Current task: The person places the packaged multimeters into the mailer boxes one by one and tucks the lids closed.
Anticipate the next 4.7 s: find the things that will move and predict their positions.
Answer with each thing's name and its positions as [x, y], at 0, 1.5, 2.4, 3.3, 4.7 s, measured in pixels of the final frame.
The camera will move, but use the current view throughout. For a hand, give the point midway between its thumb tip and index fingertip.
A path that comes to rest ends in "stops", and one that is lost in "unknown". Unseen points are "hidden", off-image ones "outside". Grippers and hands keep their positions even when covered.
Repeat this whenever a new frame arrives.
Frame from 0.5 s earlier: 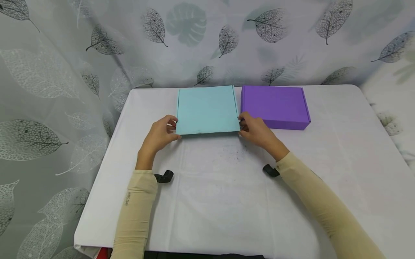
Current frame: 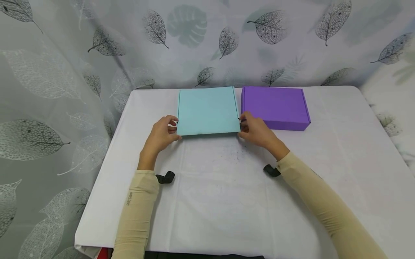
left hand: [181, 130] [182, 128] [183, 123] [184, 125] [185, 120]
right hand: [240, 127] [241, 125] [239, 122] [236, 120] [234, 116]

